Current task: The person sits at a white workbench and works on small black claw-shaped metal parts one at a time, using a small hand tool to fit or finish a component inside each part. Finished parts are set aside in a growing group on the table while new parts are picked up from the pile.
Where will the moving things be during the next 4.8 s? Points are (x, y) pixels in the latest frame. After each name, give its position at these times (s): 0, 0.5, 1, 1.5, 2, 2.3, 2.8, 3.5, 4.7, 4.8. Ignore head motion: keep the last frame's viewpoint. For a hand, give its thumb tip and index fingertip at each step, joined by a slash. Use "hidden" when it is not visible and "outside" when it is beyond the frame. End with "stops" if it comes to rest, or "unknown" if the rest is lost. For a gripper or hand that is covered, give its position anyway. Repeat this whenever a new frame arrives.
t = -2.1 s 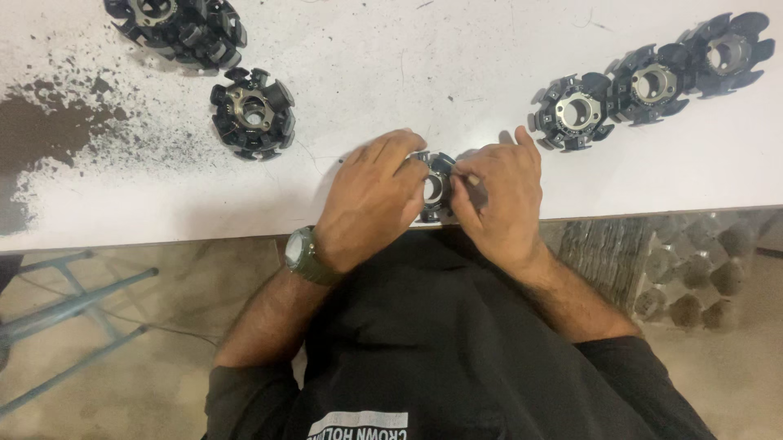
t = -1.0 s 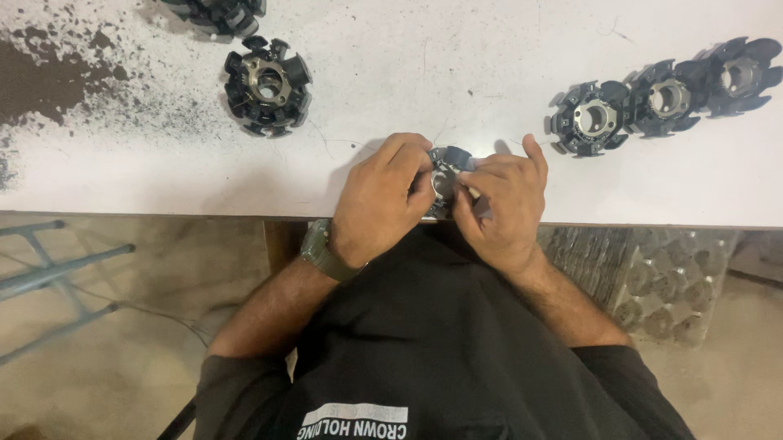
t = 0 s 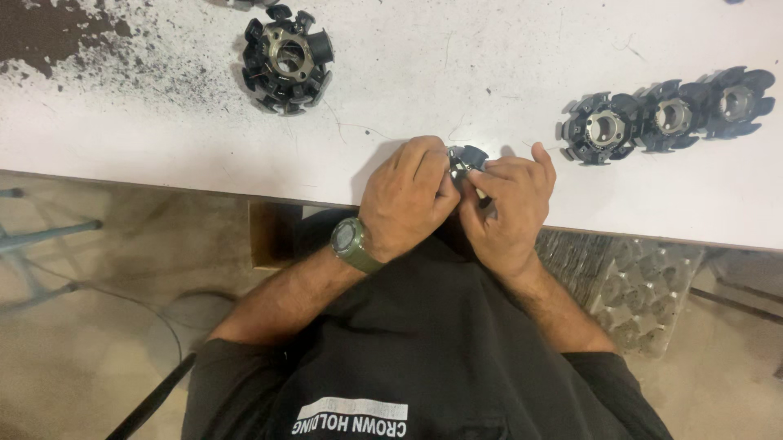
small blade tool with pale taped handle: (475, 186) (586, 133) (520, 154) (478, 164) (475, 175) (457, 185) (453, 184) (451, 183) (461, 169) (461, 170)
black claw-shaped metal part: (458, 178) (612, 14) stops
black claw-shaped metal part: (286, 57) (286, 57) (420, 150) (435, 167) (429, 170) (426, 171) (427, 170) (419, 169) stops
left hand: (443, 174)/(442, 161) (296, 88)/(202, 25) (449, 185)/(423, 109) (426, 169)/(411, 166) (426, 197)/(428, 167) (426, 176)/(419, 161) (432, 179)/(426, 168) (416, 167)/(416, 162) (415, 162)/(406, 151) (415, 160)/(410, 140)
right hand: (469, 184)/(476, 177) (570, 133)/(594, 129) (517, 164)/(536, 158) (470, 161)/(481, 154) (470, 179)/(484, 167) (452, 188)/(462, 175) (451, 185)/(457, 175) (445, 183)/(452, 173) (452, 167)/(460, 156) (451, 167)/(459, 156)

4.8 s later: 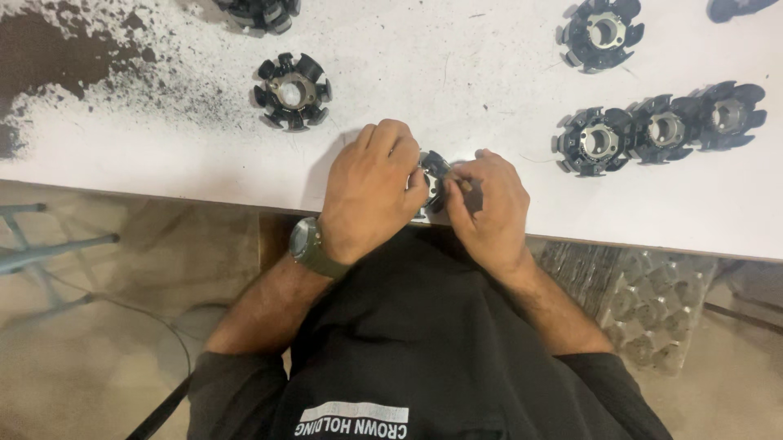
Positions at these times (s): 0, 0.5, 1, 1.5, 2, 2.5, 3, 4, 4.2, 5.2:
small blade tool with pale taped handle: (461, 182) (457, 184) (450, 195) (450, 196) (451, 197) (449, 195) (527, 135) (456, 182) (445, 186) (446, 188)
black claw-shaped metal part: (420, 182) (418, 185) (424, 190) (425, 189) (426, 189) (429, 188) (493, 136) (549, 77) stops
black claw-shaped metal part: (291, 93) (291, 93) (291, 93) (291, 93) (291, 93) (291, 93) (291, 93) (416, 175) stops
left hand: (417, 173)/(412, 154) (400, 179)/(401, 175) (411, 179)/(410, 169) (412, 180)/(409, 172) (405, 187)/(405, 174) (414, 192)/(412, 180) (381, 155)/(362, 137) (421, 183)/(410, 163) (416, 179)/(410, 168) (422, 177)/(414, 170)
right hand: (452, 179)/(460, 169) (448, 183)/(456, 173) (444, 193)/(450, 187) (445, 193)/(452, 187) (446, 193)/(449, 187) (443, 192)/(445, 184) (517, 132)/(525, 126) (453, 186)/(463, 176) (442, 188)/(446, 176) (444, 189)/(448, 179)

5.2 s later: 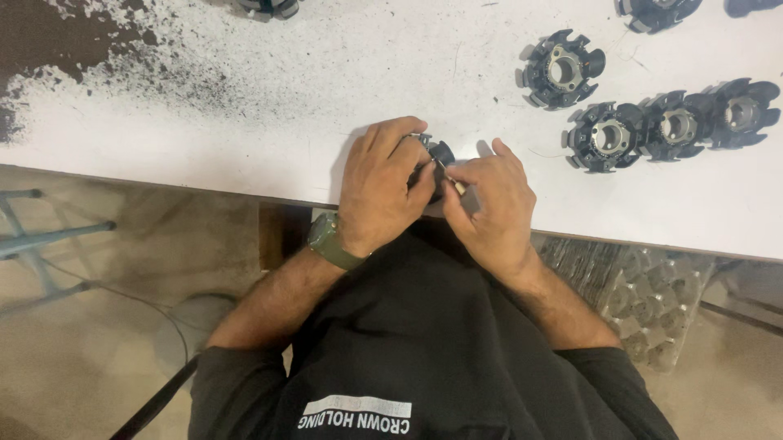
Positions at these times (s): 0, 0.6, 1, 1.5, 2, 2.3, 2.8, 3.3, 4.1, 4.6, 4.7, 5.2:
small blade tool with pale taped handle: (453, 182) (454, 184) (455, 183) (458, 185) (458, 184) (458, 184) (463, 169) (461, 170) (456, 184) (456, 184) (455, 186) (446, 179)
left hand: (428, 170)/(421, 162) (422, 168)/(418, 160) (431, 179)/(426, 172) (422, 169)/(417, 158) (425, 167)/(420, 160) (424, 168)/(420, 161) (421, 172)/(406, 146) (417, 165)/(415, 141) (417, 161)/(417, 148) (409, 173)/(408, 161) (406, 176)/(407, 162) (411, 181)/(412, 169)
right hand: (450, 183)/(455, 172) (450, 184)/(454, 172) (451, 183)/(454, 172) (452, 183)/(458, 175) (450, 180)/(455, 173) (450, 179)/(452, 172) (457, 168)/(463, 163) (452, 169)/(459, 162) (449, 183)/(455, 174) (448, 183)/(453, 173) (447, 184)/(452, 176) (445, 178)/(448, 169)

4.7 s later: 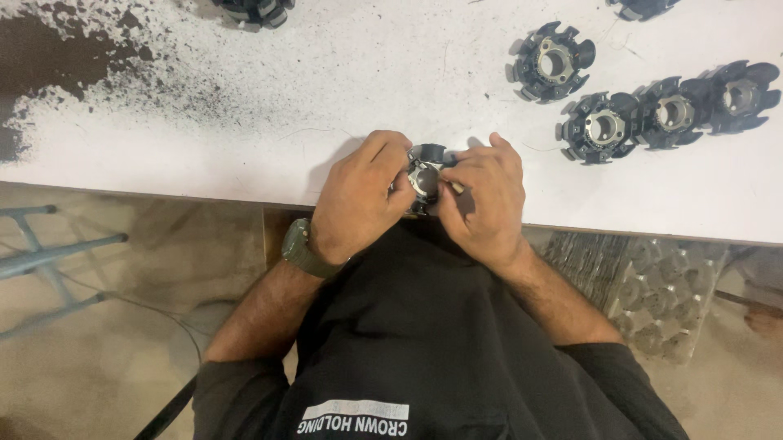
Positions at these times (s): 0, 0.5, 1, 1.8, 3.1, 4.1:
small blade tool with pale taped handle: (451, 183) (442, 177) (466, 175) (532, 154) (453, 184) (452, 185)
black claw-shaped metal part: (425, 180) (427, 179) (462, 140) (536, 85) stops
black claw-shaped metal part: hidden hidden hidden (395, 155) (420, 171) (423, 172)
right hand: (443, 182)/(447, 174) (442, 176)/(443, 167) (459, 176)/(460, 167) (529, 162)/(550, 151) (447, 186)/(455, 172) (447, 185)/(450, 174)

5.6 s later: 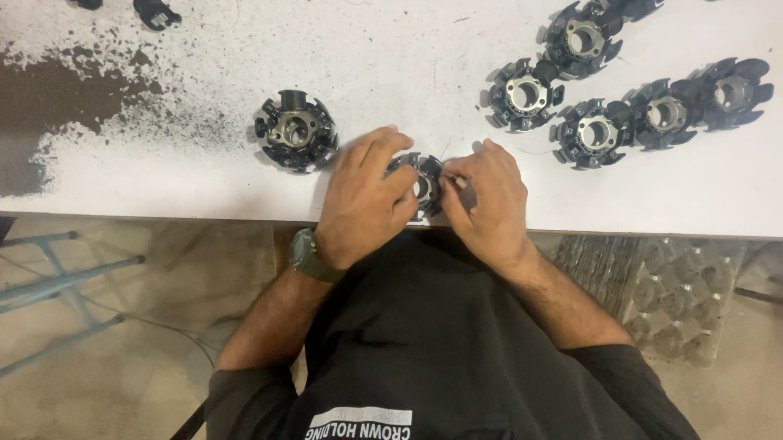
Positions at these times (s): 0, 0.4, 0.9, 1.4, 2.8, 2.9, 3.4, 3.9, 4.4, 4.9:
small blade tool with pale taped handle: (455, 178) (448, 193) (446, 195) (461, 185) (490, 166) (491, 168) (518, 144) (563, 162) (484, 202) (468, 201)
black claw-shaped metal part: (416, 187) (422, 192) (422, 191) (443, 180) (471, 162) (472, 163) (495, 146) (513, 109) stops
black claw-shaped metal part: (295, 131) (295, 131) (295, 131) (295, 131) (295, 131) (295, 131) (295, 131) (406, 174) (442, 187) (439, 187)
left hand: (407, 183)/(409, 175) (409, 179)/(409, 166) (407, 191)/(406, 177) (389, 188)/(389, 178) (462, 162)/(458, 144) (461, 161)/(455, 146) (323, 118)/(257, 89) (417, 203)/(403, 108) (447, 200)/(448, 178) (438, 189)/(435, 177)
right hand: (447, 180)/(450, 169) (443, 192)/(445, 184) (439, 194)/(440, 186) (462, 183)/(458, 174) (482, 169)/(486, 157) (483, 169)/(485, 159) (509, 143)/(513, 134) (551, 161)/(574, 152) (476, 204)/(489, 190) (462, 199)/(467, 187)

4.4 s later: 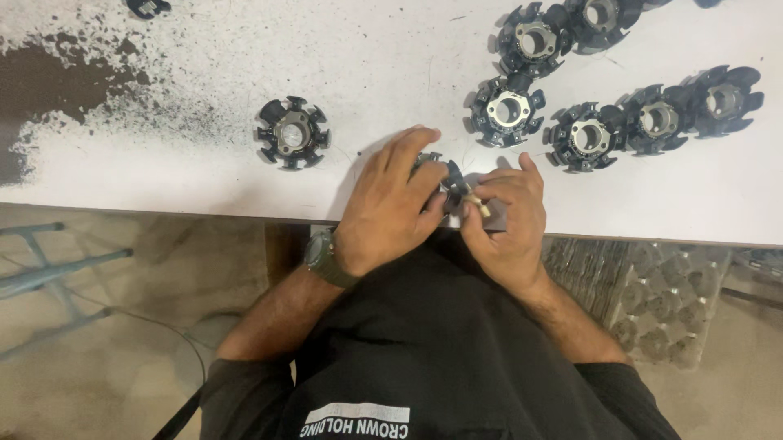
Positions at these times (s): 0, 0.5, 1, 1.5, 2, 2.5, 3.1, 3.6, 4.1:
small blade tool with pale taped handle: (476, 203) (460, 201) (464, 198) (465, 201) (475, 186) (468, 188) (465, 183) (463, 201) (459, 200)
left hand: (439, 200)/(441, 178) (431, 188)/(428, 176) (438, 185)/(431, 177) (434, 186)/(431, 174) (424, 187)/(410, 172) (426, 182)/(422, 160) (426, 183)/(429, 169) (422, 179)/(421, 167) (415, 186)/(417, 165)
right hand: (468, 204)/(482, 191) (455, 199)/(459, 187) (459, 196)/(464, 186) (459, 199)/(460, 189) (469, 188)/(476, 177) (461, 188)/(466, 176) (458, 187)/(462, 175) (455, 198)/(460, 191) (452, 198)/(456, 189)

